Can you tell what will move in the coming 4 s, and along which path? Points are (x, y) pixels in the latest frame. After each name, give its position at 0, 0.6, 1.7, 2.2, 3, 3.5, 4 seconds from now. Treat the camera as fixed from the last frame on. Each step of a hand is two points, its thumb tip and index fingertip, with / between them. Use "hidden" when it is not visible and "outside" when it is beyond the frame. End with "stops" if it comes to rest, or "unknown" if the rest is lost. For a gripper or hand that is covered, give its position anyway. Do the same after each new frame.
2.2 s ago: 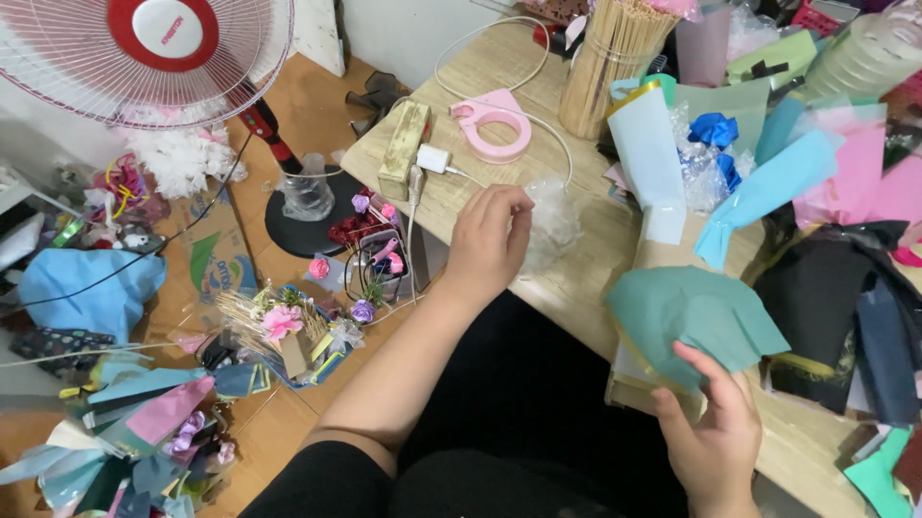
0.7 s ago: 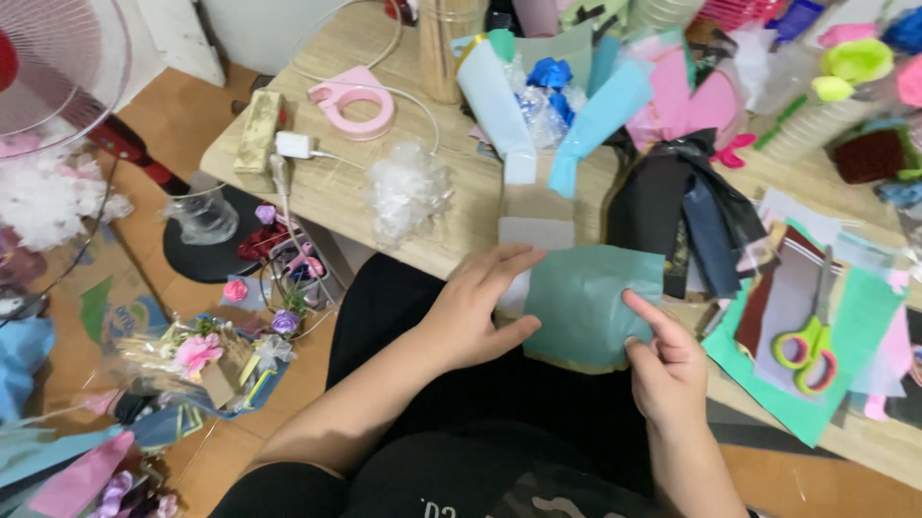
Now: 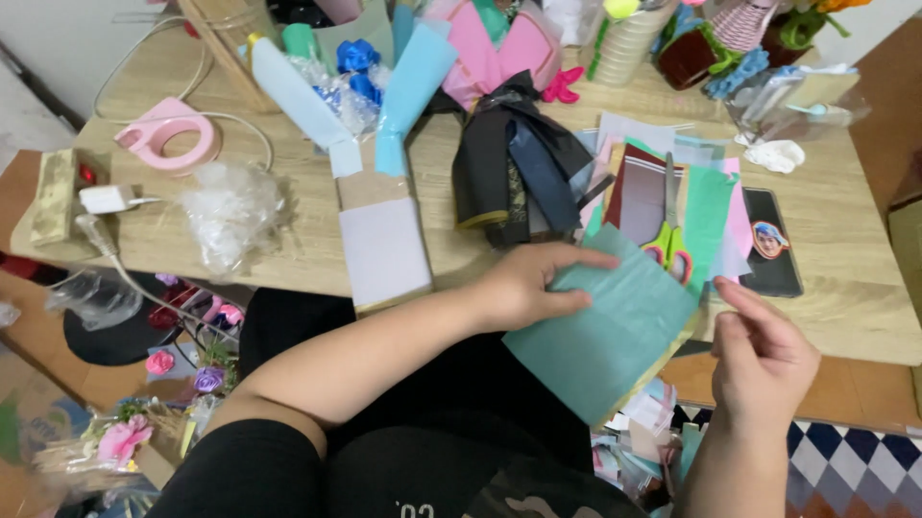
teal wrapping sheet with gold edge: (602, 325) (684, 233) (643, 245) (621, 244) stops
blue rose bouquet with cardboard handle: (366, 151) (366, 151) (366, 151) (366, 151) (391, 207) (399, 211) (398, 198)
white wrapping sheet with gold edge: (385, 252) (385, 252) (385, 252) (385, 252) (402, 322) (411, 345) (408, 354)
left hand: (587, 299)/(613, 263) (671, 237)/(661, 174) (620, 265)/(622, 219) (494, 291)/(487, 250) (366, 362)/(334, 301) (382, 396)/(356, 309) (362, 438)/(341, 322)
right hand: (724, 311)/(729, 287) (668, 278)/(673, 272) (650, 284)/(664, 248) (633, 302)/(659, 256) (391, 373)/(427, 316) (394, 414)/(435, 330) (386, 456)/(438, 340)

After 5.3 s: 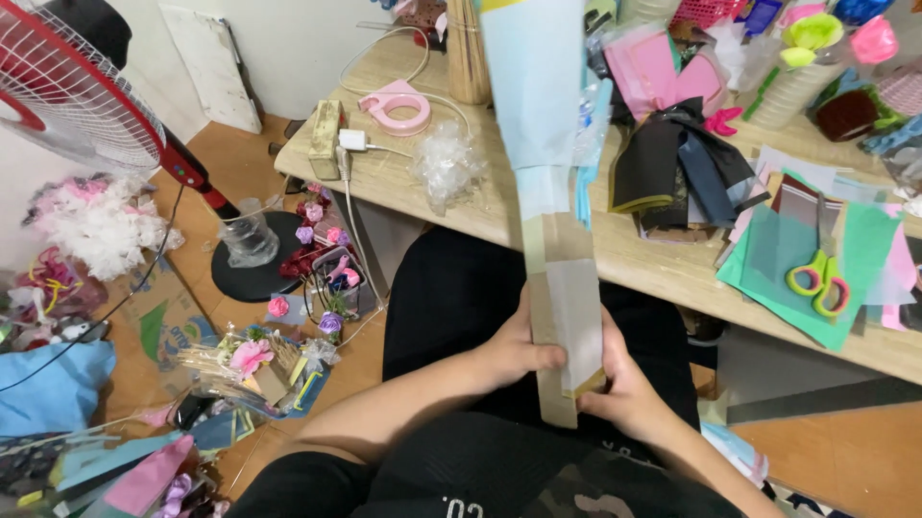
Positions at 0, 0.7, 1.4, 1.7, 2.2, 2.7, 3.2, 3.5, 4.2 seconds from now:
blue rose bouquet with cardboard handle: (555, 180) (552, 177) (532, 180) (533, 182) (538, 187) (544, 192) (550, 197) (559, 196) (573, 202)
white wrapping sheet with gold edge: (576, 319) (587, 299) (581, 295) (583, 300) (587, 305) (590, 304) (594, 305) (602, 318) (611, 329)
left hand: (564, 355)/(563, 283) (574, 327)/(522, 247) (543, 302)/(503, 243) (547, 315)/(504, 247) (552, 318)/(505, 249) (558, 329)/(512, 251) (550, 334)/(516, 259) (554, 334)/(521, 259) (561, 338)/(530, 260)
right hand: (574, 399)/(584, 296) (595, 356)/(592, 345) (600, 339)/(594, 322) (592, 350)/(592, 334) (613, 332)/(611, 336) (593, 343)/(599, 308) (595, 308)/(587, 279) (610, 290)/(603, 290) (622, 306)/(617, 297)

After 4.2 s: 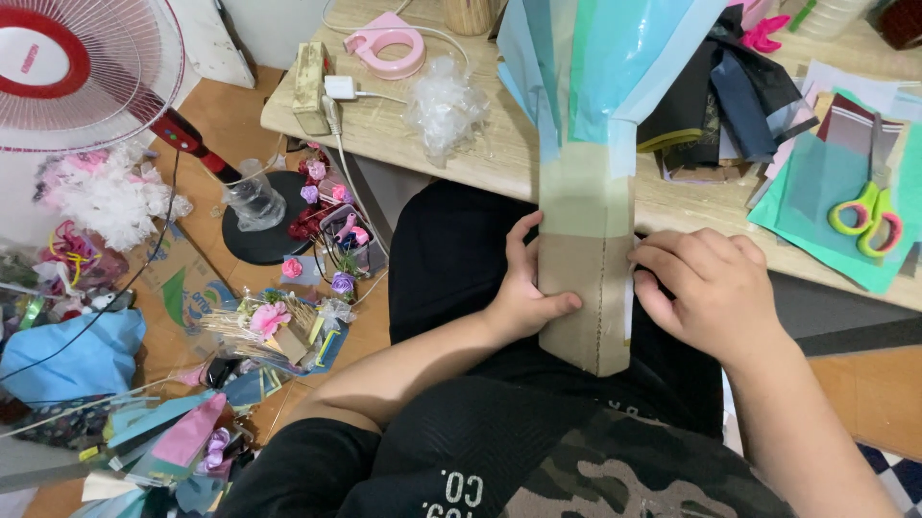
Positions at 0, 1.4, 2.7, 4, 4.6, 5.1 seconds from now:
blue rose bouquet with cardboard handle: (588, 147) (608, 152) (590, 153) (568, 148) (570, 166) (564, 159)
white wrapping sheet with gold edge: (630, 288) (592, 277) (583, 281) (594, 285) (614, 298) (603, 316)
left hand: (575, 302)/(539, 217) (566, 269)/(570, 231) (543, 257)/(564, 236) (511, 237)/(544, 240) (516, 234)/(519, 229) (507, 253)/(520, 222)
right hand: (642, 264)/(637, 255) (621, 275)/(620, 276) (605, 291)/(614, 299) (632, 294)/(649, 276) (662, 285)/(645, 270) (638, 281)/(633, 286)

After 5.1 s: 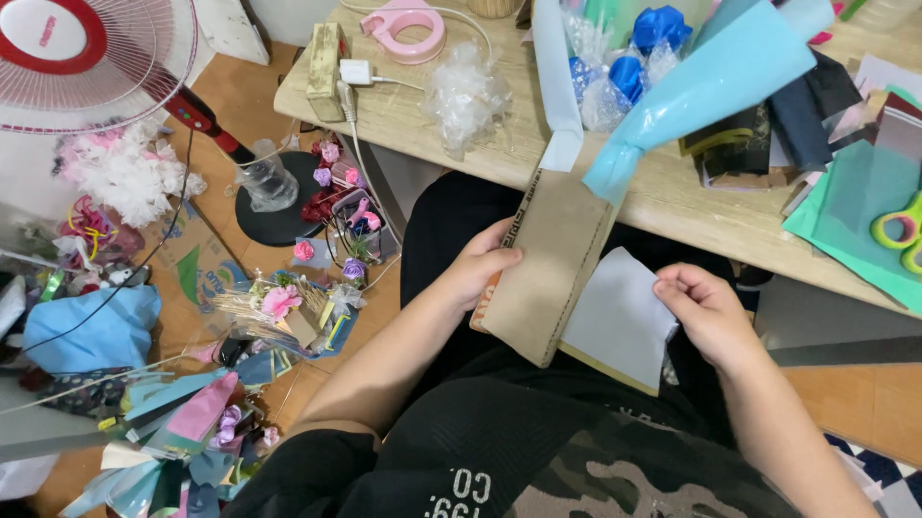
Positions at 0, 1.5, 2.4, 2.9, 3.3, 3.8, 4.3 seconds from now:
blue rose bouquet with cardboard handle: (588, 155) (619, 71) (610, 90) stops
white wrapping sheet with gold edge: (619, 319) (712, 324) (677, 305) (671, 307) (613, 307) (614, 274) (605, 281)
left hand: (523, 252)/(537, 220) (589, 158)/(570, 127) (612, 278)/(606, 227) (558, 264)/(555, 232) (607, 339)/(578, 279) (569, 270)/(558, 237) (558, 235)/(559, 231)
right hand: (658, 285)/(652, 290) (656, 301)/(647, 291) (642, 271)/(636, 258) (628, 270)/(629, 250) (640, 269)/(637, 243) (667, 237)/(660, 213) (666, 249)/(648, 231)

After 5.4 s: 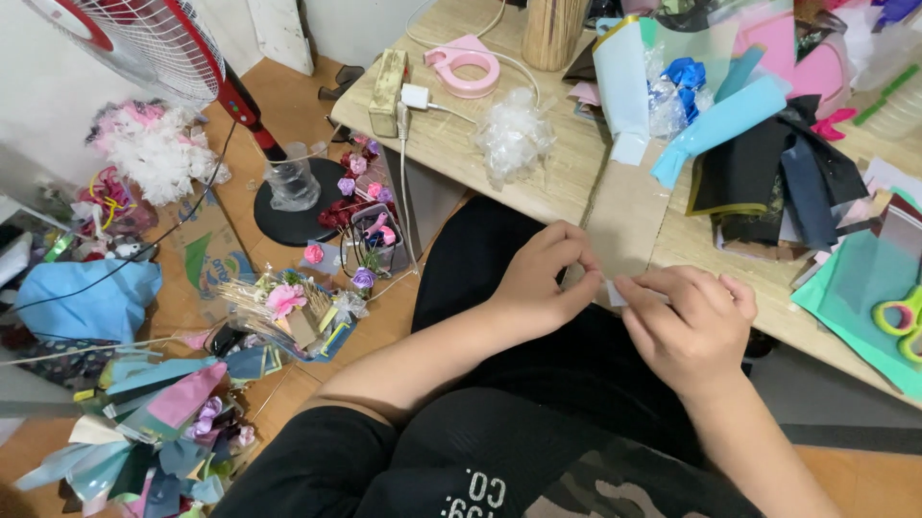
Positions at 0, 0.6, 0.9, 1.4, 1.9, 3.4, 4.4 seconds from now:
white wrapping sheet with gold edge: (614, 294) (608, 258) (598, 247) (606, 201) (594, 179) (625, 196) (661, 239)
left hand: (595, 276)/(592, 281) (559, 234)/(565, 240) (531, 197)/(534, 210) (458, 96)/(463, 99) (516, 145)/(513, 144) (524, 118)/(484, 61) (603, 228)/(611, 230)
right hand: (628, 287)/(624, 297) (600, 290)/(600, 300) (615, 289)/(596, 286) (636, 239)/(621, 229) (617, 198)/(599, 205) (649, 229)/(632, 233) (707, 294)/(735, 247)

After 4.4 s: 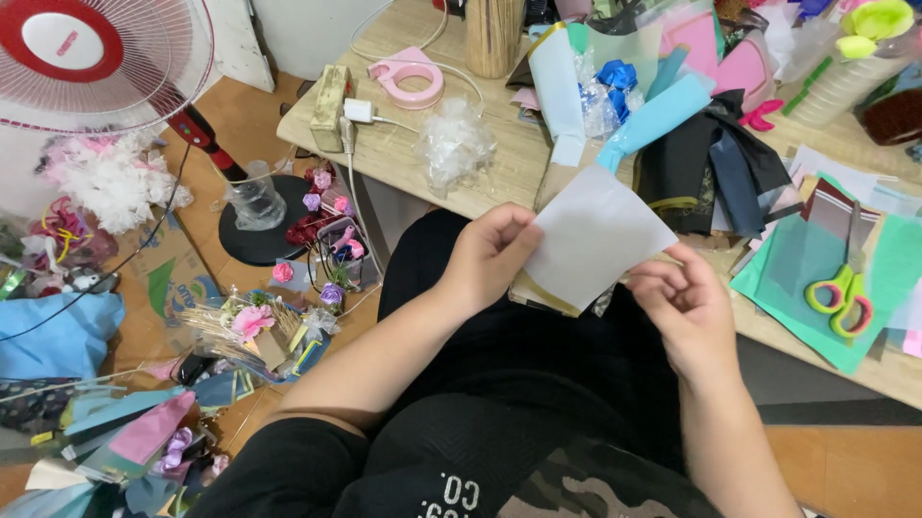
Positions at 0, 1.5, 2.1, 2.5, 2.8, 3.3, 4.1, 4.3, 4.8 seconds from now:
white wrapping sheet with gold edge: (594, 237) (580, 253) (574, 253) (560, 267) (555, 266) (505, 207) (591, 254) (598, 269) (599, 261)
left hand: (536, 230)/(544, 232) (526, 232)/(533, 230) (520, 229)/(527, 228) (516, 220)/(523, 218) (513, 221)/(520, 219) (454, 188)/(463, 190) (541, 241)/(552, 238) (532, 242)/(541, 239) (539, 260)/(539, 263)
right hand: (643, 288)/(665, 241) (639, 303)/(672, 258) (653, 295)/(683, 260) (657, 292)/(687, 258) (658, 292)/(690, 258) (736, 293)/(765, 279) (614, 299)/(612, 266) (599, 302)/(612, 265) (567, 307)/(591, 250)

